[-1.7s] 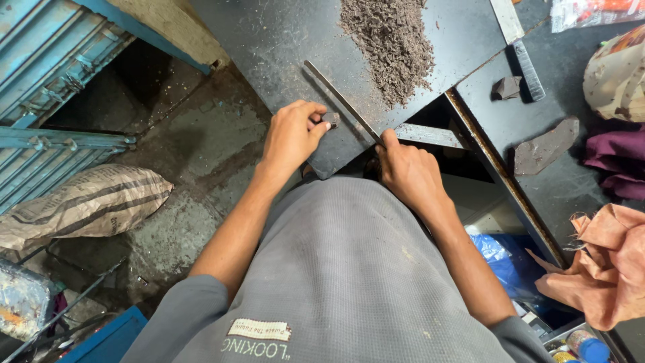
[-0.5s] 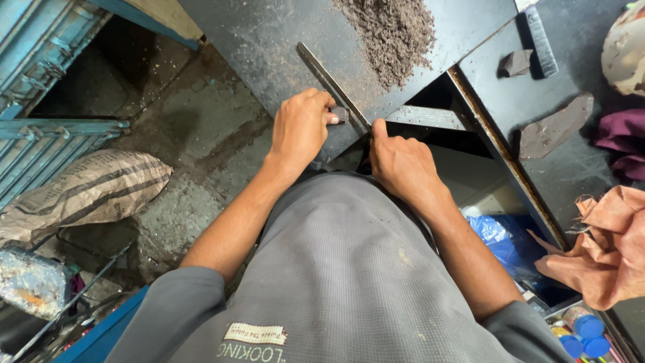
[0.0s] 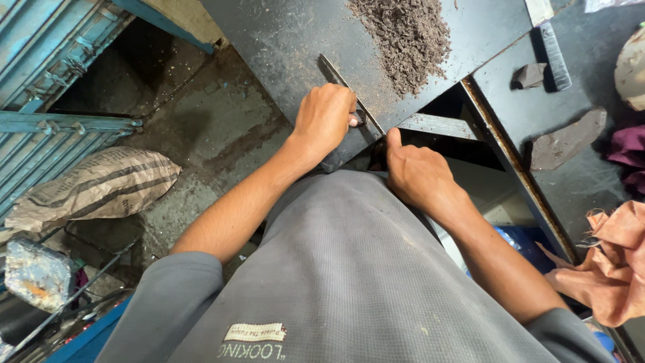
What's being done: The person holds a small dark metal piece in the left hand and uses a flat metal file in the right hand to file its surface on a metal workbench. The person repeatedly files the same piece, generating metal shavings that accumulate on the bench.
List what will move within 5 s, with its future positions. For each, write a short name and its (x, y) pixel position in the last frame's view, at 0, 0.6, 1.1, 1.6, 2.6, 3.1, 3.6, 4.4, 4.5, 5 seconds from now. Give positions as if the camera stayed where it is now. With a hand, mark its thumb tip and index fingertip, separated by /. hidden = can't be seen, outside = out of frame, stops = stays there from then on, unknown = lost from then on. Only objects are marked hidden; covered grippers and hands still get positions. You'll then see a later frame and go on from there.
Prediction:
long serrated knife with red and black handle: (359, 104) (361, 100) (358, 92) (364, 91) (388, 76) (375, 90) (366, 90) (390, 82) (382, 88) (367, 89)
small dark piece: (359, 118) (363, 119) (365, 118) (365, 114) (366, 104) (370, 108) stops
left hand: (351, 115)/(345, 112) (358, 118)/(347, 114) (359, 119)/(349, 111) (363, 118)/(352, 111) (365, 106)/(351, 106) (362, 109)/(353, 108) (359, 108)/(357, 106) (369, 117)/(364, 95) (371, 120)/(366, 101) (367, 119)/(358, 114)
right hand: (396, 163)/(399, 147) (396, 158)/(399, 144) (393, 150)/(395, 135) (375, 147)/(396, 128) (428, 133)/(382, 110) (397, 144)/(409, 134) (398, 148)/(399, 143) (403, 142)/(420, 134) (400, 146)/(415, 135) (397, 158)/(402, 138)

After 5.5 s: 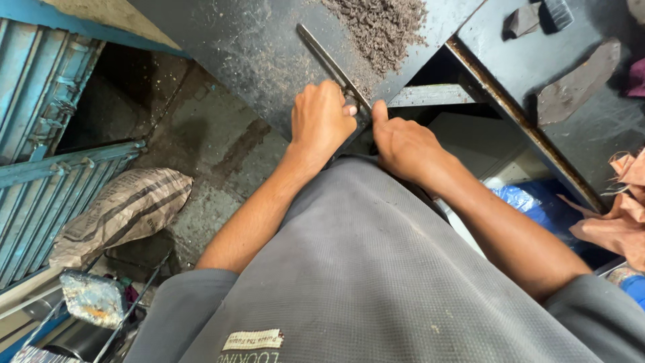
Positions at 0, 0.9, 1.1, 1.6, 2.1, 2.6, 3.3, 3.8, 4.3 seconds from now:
long serrated knife with red and black handle: (343, 79) (339, 66) (340, 72) (339, 66) (335, 72) (337, 66) (342, 67) (348, 75) (347, 74)
small dark piece: (352, 103) (352, 99) (338, 93) (341, 102) (339, 97) (356, 103) (360, 102) (350, 97) (351, 103)
left hand: (350, 107)/(337, 107) (353, 97)/(343, 116) (326, 99)/(324, 80) (331, 115)/(342, 86) (353, 109)/(338, 83) (350, 100)/(350, 96) (358, 106)/(352, 97) (348, 100)/(335, 106) (351, 107)/(341, 103)
right hand: (386, 142)/(387, 122) (380, 133)/(382, 111) (385, 137)/(384, 112) (383, 132)/(386, 110) (387, 138)/(386, 120) (388, 125)/(388, 114) (387, 127)/(388, 115) (392, 141)/(392, 119) (393, 145)/(392, 122)

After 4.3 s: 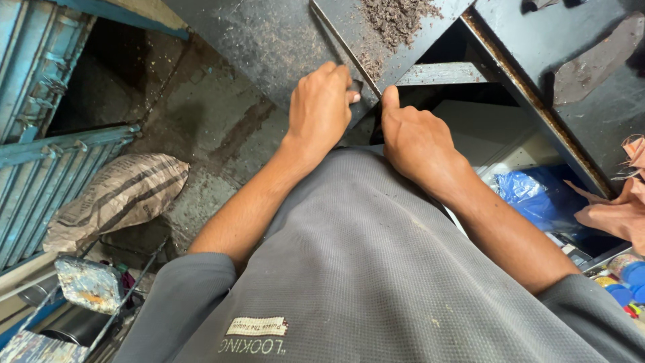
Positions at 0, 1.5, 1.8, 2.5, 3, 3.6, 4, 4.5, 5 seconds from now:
left hand: (354, 92)/(344, 88) (351, 81)/(350, 83) (356, 84)/(351, 86) (356, 85)/(348, 81) (359, 86)/(348, 77) (359, 92)/(349, 72) (378, 93)/(353, 76) (358, 98)/(353, 70) (345, 81)/(346, 83)
right hand: (398, 132)/(397, 108) (390, 115)/(392, 107) (389, 114)/(390, 105) (406, 108)/(403, 90) (407, 99)/(407, 80) (403, 110)/(409, 84) (404, 114)/(405, 89) (399, 116)/(403, 95) (404, 116)/(404, 105)

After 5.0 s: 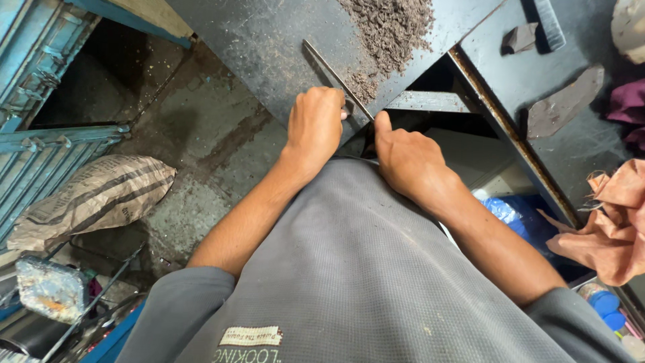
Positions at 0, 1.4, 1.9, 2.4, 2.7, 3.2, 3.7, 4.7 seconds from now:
long serrated knife with red and black handle: (345, 87) (330, 75) (362, 77) (354, 86) (355, 91) (347, 81) (353, 81) (350, 76)
left hand: (336, 106)/(336, 108) (338, 105)/(333, 103) (353, 112)/(336, 100) (347, 108)/(341, 100) (344, 103)/(345, 99) (344, 107)/(349, 107) (347, 106)/(351, 106) (358, 105)/(347, 95)
right hand: (388, 144)/(389, 133) (370, 132)/(370, 117) (399, 140)/(403, 118) (389, 149)/(396, 126) (399, 153)/(400, 136) (389, 145)/(390, 124) stops

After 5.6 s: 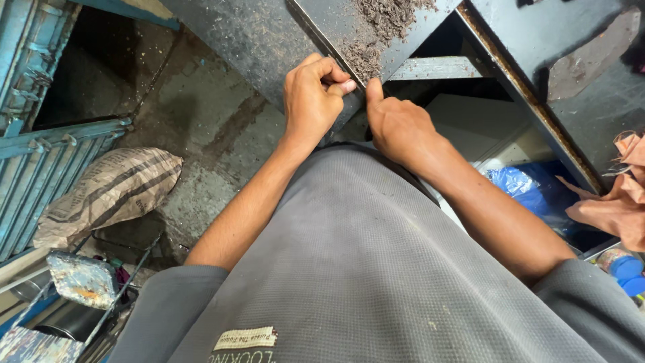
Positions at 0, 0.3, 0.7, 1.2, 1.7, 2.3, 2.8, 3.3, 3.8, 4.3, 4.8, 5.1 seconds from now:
long serrated knife with red and black handle: (332, 49) (332, 45) (333, 47) (339, 56) (343, 57) (336, 56) (326, 51) (323, 49) (330, 54) (325, 52) (322, 55) (318, 57)
left hand: (350, 79)/(341, 78) (351, 77)/(342, 78) (351, 79)/(340, 80) (324, 72)/(325, 62) (341, 91)/(340, 77) (343, 85)/(339, 78) (345, 87)/(333, 83) (338, 79)/(329, 79) (322, 87)/(329, 68) (333, 83)/(333, 83) (338, 84)/(334, 80) (339, 89)/(329, 87)
right hand: (381, 119)/(380, 98) (374, 115)/(376, 96) (379, 123)/(380, 104) (386, 122)/(388, 98) (393, 126)/(391, 99) (386, 119)/(386, 101) (373, 112)/(374, 93) (372, 114)/(373, 100) (383, 120)/(380, 95) (374, 114)/(374, 101) stops

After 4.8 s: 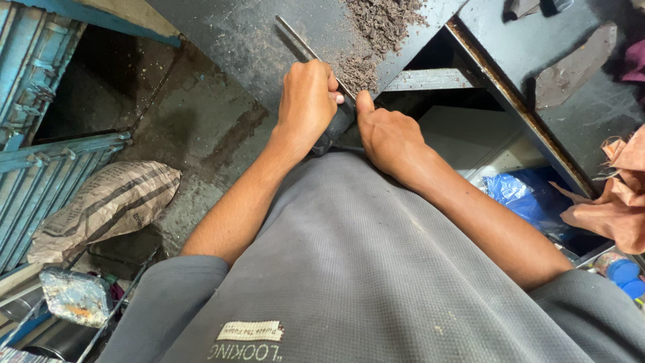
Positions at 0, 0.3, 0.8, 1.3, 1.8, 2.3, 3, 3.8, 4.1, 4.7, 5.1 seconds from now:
long serrated knife with red and black handle: (322, 65) (319, 66) (322, 62) (355, 5) (372, 11) (363, 47) (387, 1) (365, 31) (350, 52) (358, 77) (349, 70)
small dark piece: (340, 93) (339, 95) (340, 89) (345, 88) (347, 89) (325, 72) (231, 80) (249, 69) (313, 82) (321, 79) (341, 86)
left hand: (337, 92)/(333, 87) (337, 96)/(328, 93) (338, 90)/(330, 89) (349, 94)/(340, 82) (354, 93)/(347, 80) (324, 77)/(319, 66) (229, 86)/(223, 80) (251, 73)/(242, 65) (322, 86)/(320, 62) (327, 82)/(325, 65) (334, 86)/(336, 78)
right hand: (369, 123)/(370, 113) (367, 120)/(367, 105) (371, 120)/(369, 103) (389, 72)/(408, 60) (401, 84)/(403, 25) (407, 95)/(405, 76) (432, 24)/(430, 12) (406, 66)/(406, 56) (386, 85)/(389, 76) (387, 133)/(398, 103) (385, 127)/(399, 110)

